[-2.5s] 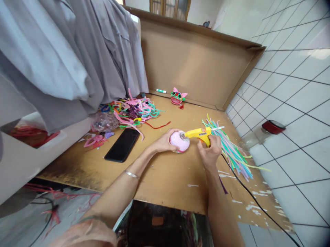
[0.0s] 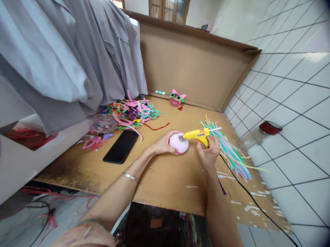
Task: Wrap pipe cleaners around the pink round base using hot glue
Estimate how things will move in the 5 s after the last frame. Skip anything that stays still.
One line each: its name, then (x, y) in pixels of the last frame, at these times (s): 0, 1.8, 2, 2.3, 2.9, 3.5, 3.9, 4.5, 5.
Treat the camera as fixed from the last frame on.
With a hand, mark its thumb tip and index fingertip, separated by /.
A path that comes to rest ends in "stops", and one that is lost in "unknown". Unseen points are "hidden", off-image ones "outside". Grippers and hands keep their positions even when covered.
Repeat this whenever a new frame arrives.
yellow hot glue gun: (198, 135) (205, 134) (209, 135) (206, 141) (210, 144) stops
right hand: (200, 142)/(203, 138) (203, 140)/(206, 138) (207, 140)/(207, 144) (205, 144)/(211, 144) (180, 138)/(181, 133) (189, 139)/(182, 138) (190, 142)/(183, 139) (189, 144)/(182, 141) (188, 145)/(181, 143)

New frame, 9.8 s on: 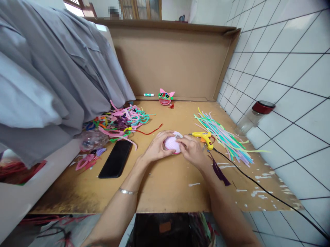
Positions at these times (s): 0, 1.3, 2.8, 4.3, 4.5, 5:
left hand: (176, 152)/(176, 137) (175, 151)/(174, 135) (178, 154)/(175, 140) (179, 155)/(177, 136) (180, 157)/(180, 138) (177, 159)/(176, 140)
right hand: (181, 144)/(174, 143) (180, 144)/(174, 143) (179, 144)/(174, 143) (182, 138)/(176, 135) (183, 141)/(177, 137) (183, 145)/(178, 139)

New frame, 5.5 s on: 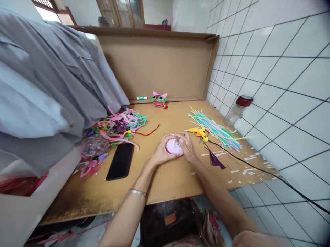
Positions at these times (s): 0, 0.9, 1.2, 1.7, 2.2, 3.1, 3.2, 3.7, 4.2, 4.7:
right hand: (181, 140)/(173, 136) (185, 138)/(175, 136) (185, 137)/(178, 132) (186, 136)/(179, 133) (189, 136)/(181, 137) (184, 137)/(177, 136) (184, 137)/(178, 136) (182, 139)/(179, 137) (176, 144)/(178, 146) (181, 139)/(183, 140)

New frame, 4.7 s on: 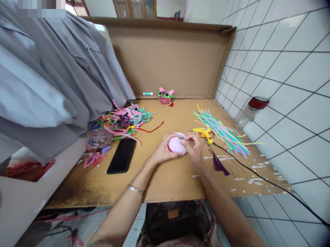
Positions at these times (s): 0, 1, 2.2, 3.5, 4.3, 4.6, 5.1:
right hand: (184, 140)/(186, 142) (183, 140)/(185, 144) (181, 142)/(184, 145) (176, 146)/(176, 145) (176, 147)/(175, 144) (177, 147)/(175, 143) (176, 146)/(175, 140)

